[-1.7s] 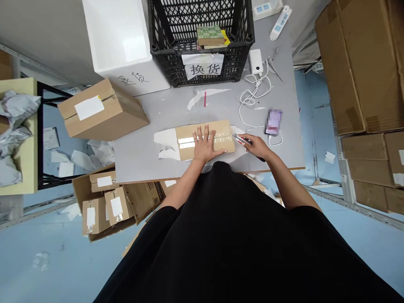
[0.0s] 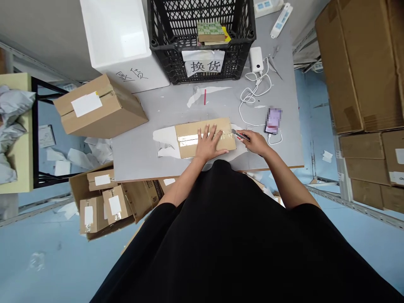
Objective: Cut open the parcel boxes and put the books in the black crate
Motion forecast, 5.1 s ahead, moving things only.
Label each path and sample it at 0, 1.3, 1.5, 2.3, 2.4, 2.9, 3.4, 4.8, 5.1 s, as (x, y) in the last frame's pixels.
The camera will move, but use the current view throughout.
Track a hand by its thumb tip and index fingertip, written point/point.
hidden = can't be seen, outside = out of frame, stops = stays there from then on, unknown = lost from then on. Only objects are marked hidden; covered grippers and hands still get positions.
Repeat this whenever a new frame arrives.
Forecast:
red and black utility knife: (243, 136) (243, 138) (244, 138) (247, 149) (244, 153) (243, 161) stops
left hand: (229, 152)/(223, 132) (229, 152)/(224, 136) (230, 152)/(224, 136) (228, 151)/(224, 136) (228, 151)/(223, 135) (217, 153)/(212, 135) (215, 152)/(211, 136) (188, 146)/(184, 133) (183, 134)/(180, 122)
right hand: (241, 140)/(236, 133) (243, 142)/(237, 134) (242, 142)/(237, 135) (245, 151)/(246, 145) (243, 153)/(244, 151) (241, 145)/(240, 144) (225, 130)/(229, 120) (226, 136)/(227, 123) (226, 130)/(225, 122)

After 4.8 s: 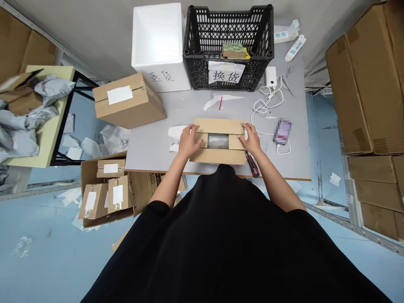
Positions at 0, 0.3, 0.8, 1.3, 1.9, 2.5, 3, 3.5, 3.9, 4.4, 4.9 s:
small cardboard parcel box: (218, 141) (218, 139) (218, 134) (218, 137) (218, 134) (218, 136) (219, 136) (218, 132) stops
left hand: (203, 141)/(201, 129) (199, 130)/(198, 119) (198, 110)/(196, 116) (199, 115)/(195, 113) (200, 134)/(194, 122) (190, 136)/(190, 137) (186, 136)/(181, 129) (217, 136)/(216, 130) (213, 142)/(209, 131) stops
right hand: (239, 137)/(241, 125) (240, 130)/(239, 124) (241, 109)/(242, 117) (240, 115)/(239, 118) (236, 133)/(240, 120) (246, 135)/(247, 134) (251, 135)/(251, 131) (220, 135)/(220, 131) (221, 146)/(225, 131) stops

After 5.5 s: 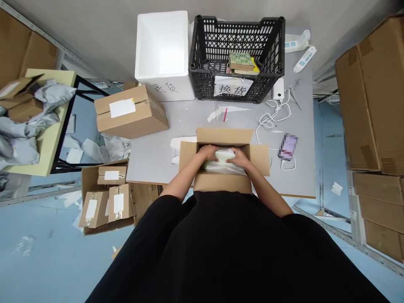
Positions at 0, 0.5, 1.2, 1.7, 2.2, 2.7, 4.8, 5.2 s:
small cardboard parcel box: (224, 161) (224, 161) (224, 161) (224, 161) (224, 161) (227, 163) (288, 248) (288, 248)
green book: (224, 159) (224, 155) (215, 156) (217, 157) (218, 157) (208, 152) (215, 160) (220, 163)
white foam wrapping sheet: (224, 161) (226, 154) (216, 151) (216, 153) (217, 154) (207, 152) (214, 158) (220, 160)
left hand: (218, 162)/(220, 153) (224, 157)/(226, 149) (207, 150)/(210, 149) (208, 153)/(213, 152) (211, 155)/(214, 151) (202, 151)/(204, 147) (210, 159)/(212, 157) (217, 163)/(218, 159)
right hand: (226, 162)/(228, 155) (232, 150)/(233, 140) (233, 141)/(229, 140) (227, 151)/(229, 153) (229, 151)/(226, 154) (246, 164)/(254, 156) (259, 179)/(255, 180) (227, 158)/(229, 155)

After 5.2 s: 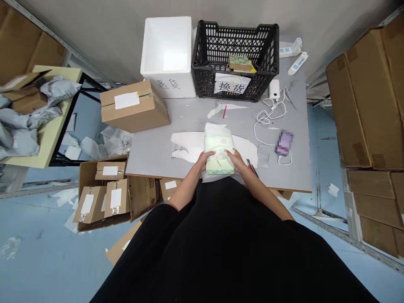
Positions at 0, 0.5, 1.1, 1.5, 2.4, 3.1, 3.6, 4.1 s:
green book: (219, 154) (221, 152) (220, 155) (218, 154) (217, 151) (231, 154) (233, 156) (226, 157)
white foam wrapping sheet: (218, 151) (222, 147) (221, 146) (219, 146) (218, 143) (230, 142) (225, 150) (213, 150)
left hand: (216, 153)/(217, 150) (219, 151)/(220, 149) (217, 155)/(217, 153) (217, 156)/(215, 154) (213, 153)/(207, 149) (228, 156)/(226, 153) (212, 156)/(211, 157) (201, 156)/(201, 157)

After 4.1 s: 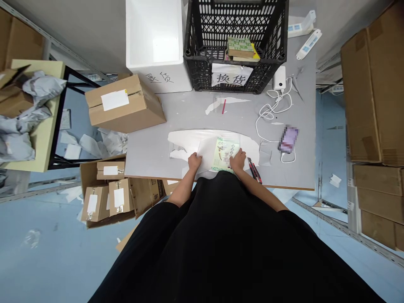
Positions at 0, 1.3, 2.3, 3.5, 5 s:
left hand: (200, 157)/(200, 157) (217, 158)/(212, 157) (215, 155)/(213, 156) (216, 155)/(212, 157) (220, 154)/(216, 150)
right hand: (233, 157)/(238, 149) (254, 158)/(257, 151) (226, 155)/(228, 149) (228, 156)/(227, 153) (228, 150)/(230, 149)

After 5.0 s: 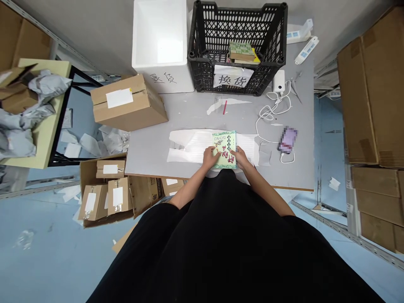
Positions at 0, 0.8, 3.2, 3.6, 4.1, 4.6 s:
green book: (224, 150) (223, 156) (224, 152) (238, 79) (245, 25) (239, 45)
left hand: (221, 153)/(217, 150) (217, 161)/(216, 160) (216, 153)/(214, 149) (224, 85)/(223, 79) (229, 37)/(231, 31) (231, 53)/(231, 50)
right hand: (229, 149)/(231, 148) (232, 159)/(234, 156) (232, 154)/(234, 152) (245, 88)/(247, 85) (253, 39)/(253, 39) (246, 61)/(248, 57)

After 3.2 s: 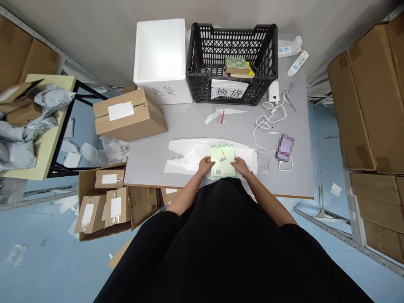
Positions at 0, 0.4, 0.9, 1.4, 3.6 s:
green book: (223, 161) (233, 94) (239, 45) (234, 60) (230, 69)
left hand: (215, 162)/(213, 157) (220, 98)/(219, 92) (224, 54)/(226, 48) (227, 67)/(227, 64) (196, 185)/(197, 183)
right hand: (230, 163)/(232, 160) (241, 100)/(243, 97) (246, 55)/(247, 55) (242, 74)/(243, 70) unknown

